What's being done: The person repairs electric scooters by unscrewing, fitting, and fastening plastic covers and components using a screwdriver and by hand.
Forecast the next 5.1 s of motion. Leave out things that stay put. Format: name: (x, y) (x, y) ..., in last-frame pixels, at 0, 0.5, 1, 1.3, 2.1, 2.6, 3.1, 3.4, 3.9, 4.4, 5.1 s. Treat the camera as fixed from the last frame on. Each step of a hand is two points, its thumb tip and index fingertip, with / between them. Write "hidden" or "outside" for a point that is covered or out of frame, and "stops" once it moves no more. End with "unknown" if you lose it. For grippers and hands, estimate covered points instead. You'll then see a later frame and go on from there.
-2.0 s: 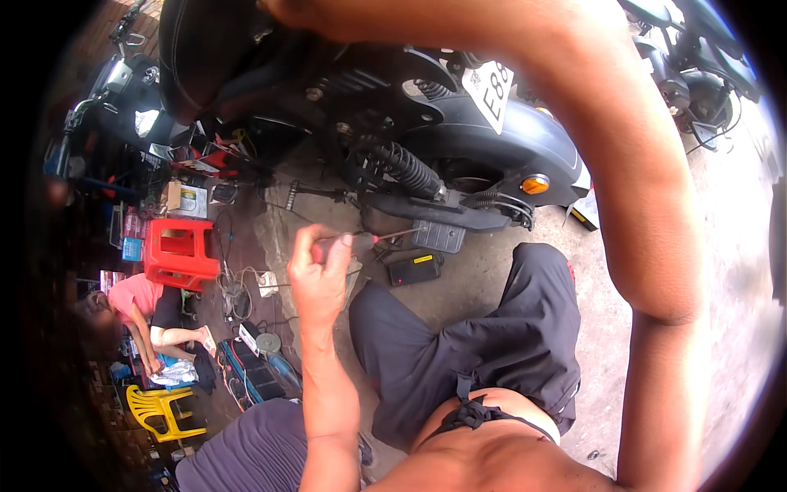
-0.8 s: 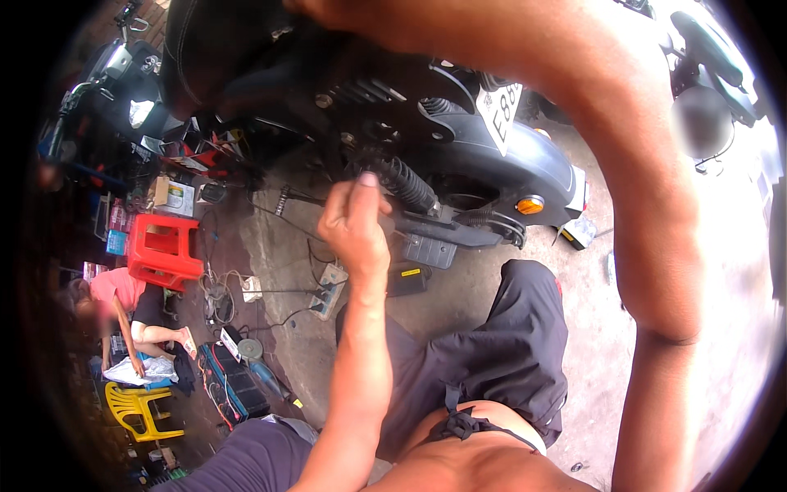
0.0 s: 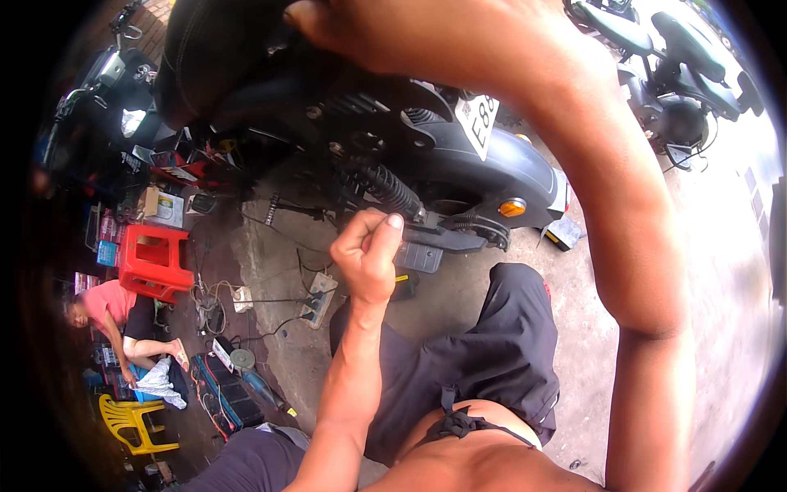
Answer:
red and black screwdriver: hidden (402, 246) (396, 243) (386, 245) (392, 250) hidden hidden hidden (442, 189) (452, 188) (401, 255)
left hand: (389, 219)/(393, 231) (393, 217)/(400, 229) (379, 214)/(386, 231) (367, 215)/(373, 230) (380, 225)/(388, 235) (407, 193)/(407, 212) (467, 174)/(458, 187) (481, 198)/(469, 208) (455, 170)/(449, 182) (464, 181)/(462, 186) (398, 231)/(402, 236)
right hand: outside/(410, 3) outside (390, 11)/(420, 17) (389, 21)/(430, 26) (377, 40)/(440, 39) (321, 26)/(387, 15) outside outside outside outside outside/(375, 8)

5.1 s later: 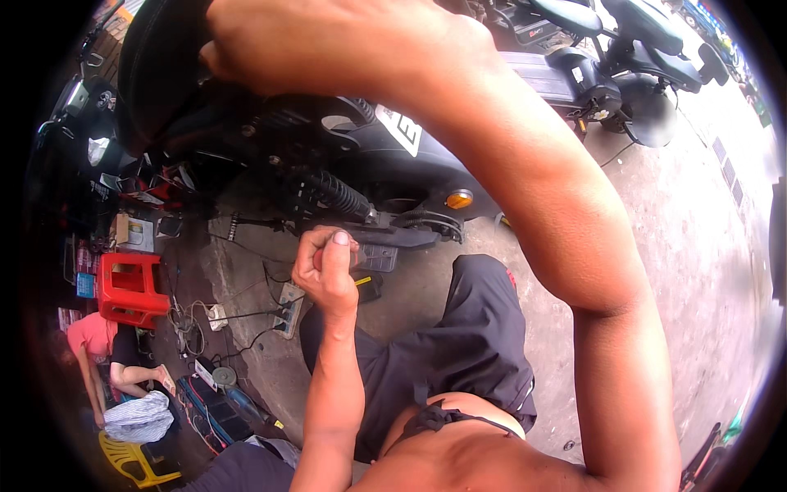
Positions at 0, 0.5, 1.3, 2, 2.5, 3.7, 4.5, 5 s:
red and black screwdriver: (344, 256) (327, 286) (297, 296) (306, 300) hidden (274, 274) (290, 271) (320, 259)
left hand: (339, 233)/(344, 238) (305, 293)/(296, 291) (283, 303)/(275, 304) (311, 296)/(290, 294) (337, 257)/(313, 251) (280, 263)/(263, 263) (293, 260)/(274, 259) (334, 260)/(328, 249)
right hand: (256, 20)/(283, 27) (258, 19)/(296, 20) (259, 23)/(322, 3) (262, 22)/(318, 10) (265, 37)/(315, 29) (236, 32)/(305, 4) (243, 23)/(298, 18) (255, 17)/outside

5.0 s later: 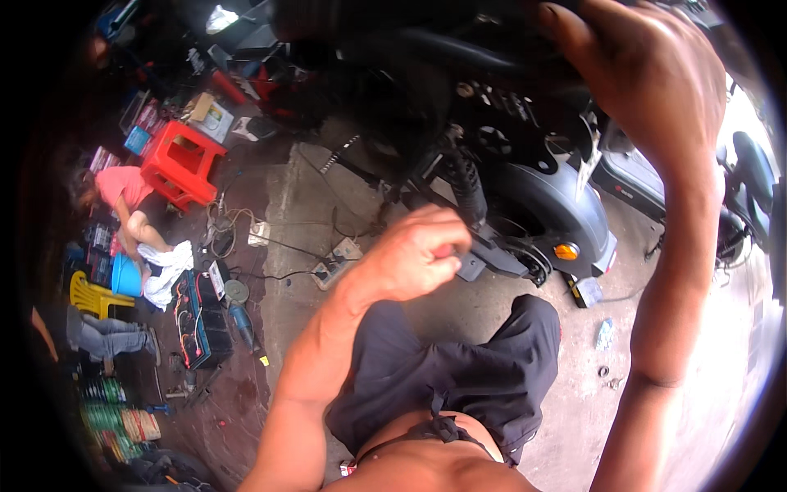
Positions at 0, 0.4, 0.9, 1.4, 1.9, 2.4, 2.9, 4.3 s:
red and black screwdriver: (445, 250) hidden hidden hidden (505, 193) hidden hidden (421, 268)
left hand: (457, 257)/(458, 245) (489, 218)/(482, 208) (516, 233)/(497, 227) (517, 189)/(506, 210) (511, 192)/(499, 190) (501, 199)/(494, 174) (493, 197)/(494, 173) (376, 255)/(378, 255)
right hand: (571, 23)/(618, 49) (579, 38)/(623, 64) (594, 39)/(627, 59) (576, 39)/(618, 67) (577, 40)/(619, 69) (574, 36)/(614, 64) (599, 39)/(617, 43) (599, 37)/(625, 53)

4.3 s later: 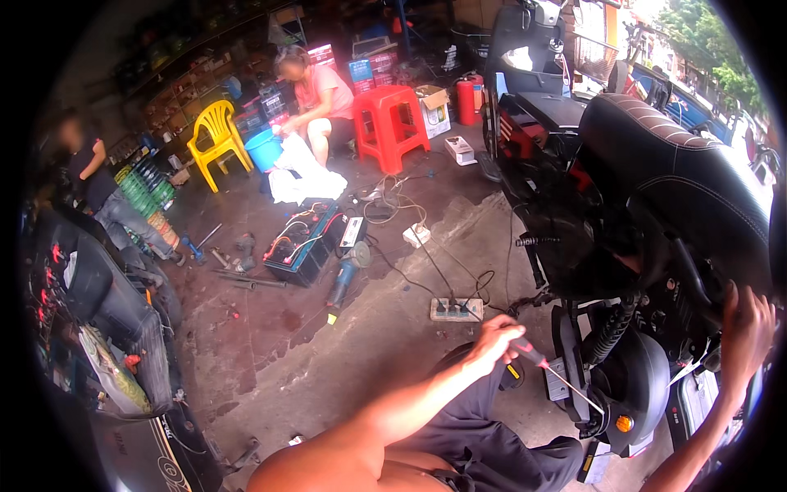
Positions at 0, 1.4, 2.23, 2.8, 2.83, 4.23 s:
red and black screwdriver: (541, 362) (471, 419) (340, 434) (265, 421) (264, 415) (283, 484)
left hand: (521, 329)/(520, 330) (451, 390)/(449, 393) (309, 448)/(333, 451) (292, 490)/(289, 481) (288, 489)/(284, 480) outside
right hand: (741, 286)/(746, 302) (733, 347)/(741, 338) (674, 372)/(693, 333) (625, 424)/(631, 409) (614, 435)/(617, 424) (601, 413)/(599, 412)

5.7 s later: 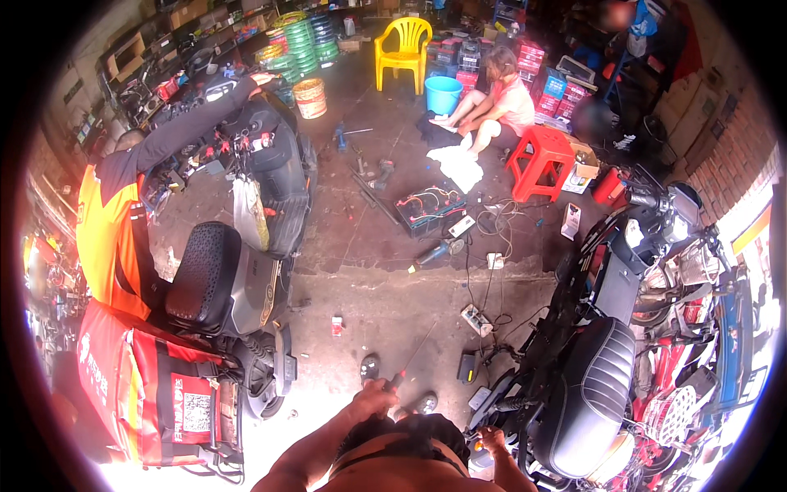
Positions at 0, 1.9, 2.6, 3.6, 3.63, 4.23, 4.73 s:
red and black screwdriver: (400, 375) (339, 398) (332, 444) (345, 421) (343, 435) (331, 441) (333, 435)
left hand: (398, 398)/(393, 395) (354, 416)/(341, 416) (348, 460)/(338, 460) (357, 434)/(347, 433) (355, 441)/(345, 440) (339, 454)/(331, 451) (338, 443)/(331, 445)
right hand: (478, 431)/(477, 430) (506, 368)/(506, 369) (486, 385)/(488, 388) (464, 346)/(465, 350) (458, 345)/(460, 348) (478, 406)/(477, 403) (468, 404)/(466, 401)

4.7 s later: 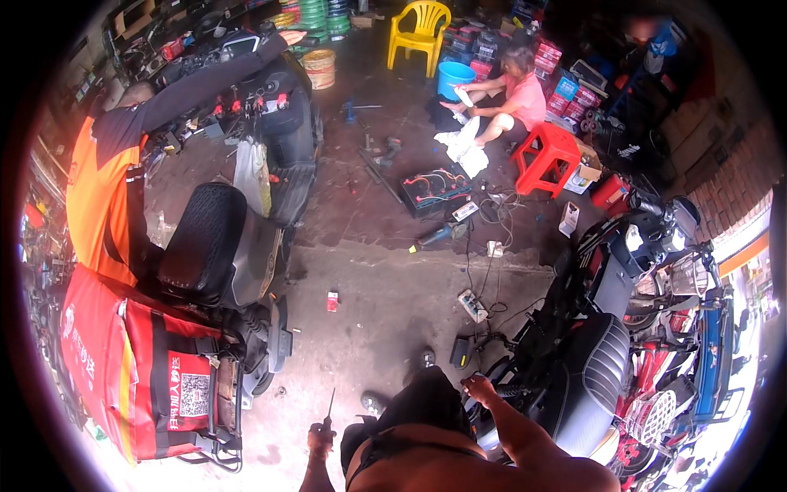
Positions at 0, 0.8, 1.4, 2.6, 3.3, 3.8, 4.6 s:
red and black screwdriver: (328, 418) (331, 373) (327, 336) (334, 359) (335, 363) (335, 356) (340, 405)
left hand: (334, 427)/(326, 429) (336, 384)/(327, 383) (329, 351)/(319, 348) (336, 374)/(325, 368) (335, 379)/(326, 371) (340, 368)/(326, 365) (351, 414)/(338, 414)
right hand: (464, 389)/(462, 387) (489, 345)/(489, 347) (466, 392)/(465, 396) (477, 372)/(476, 377) (478, 375)/(477, 381) (483, 366)/(482, 370) (485, 322)/(485, 326)

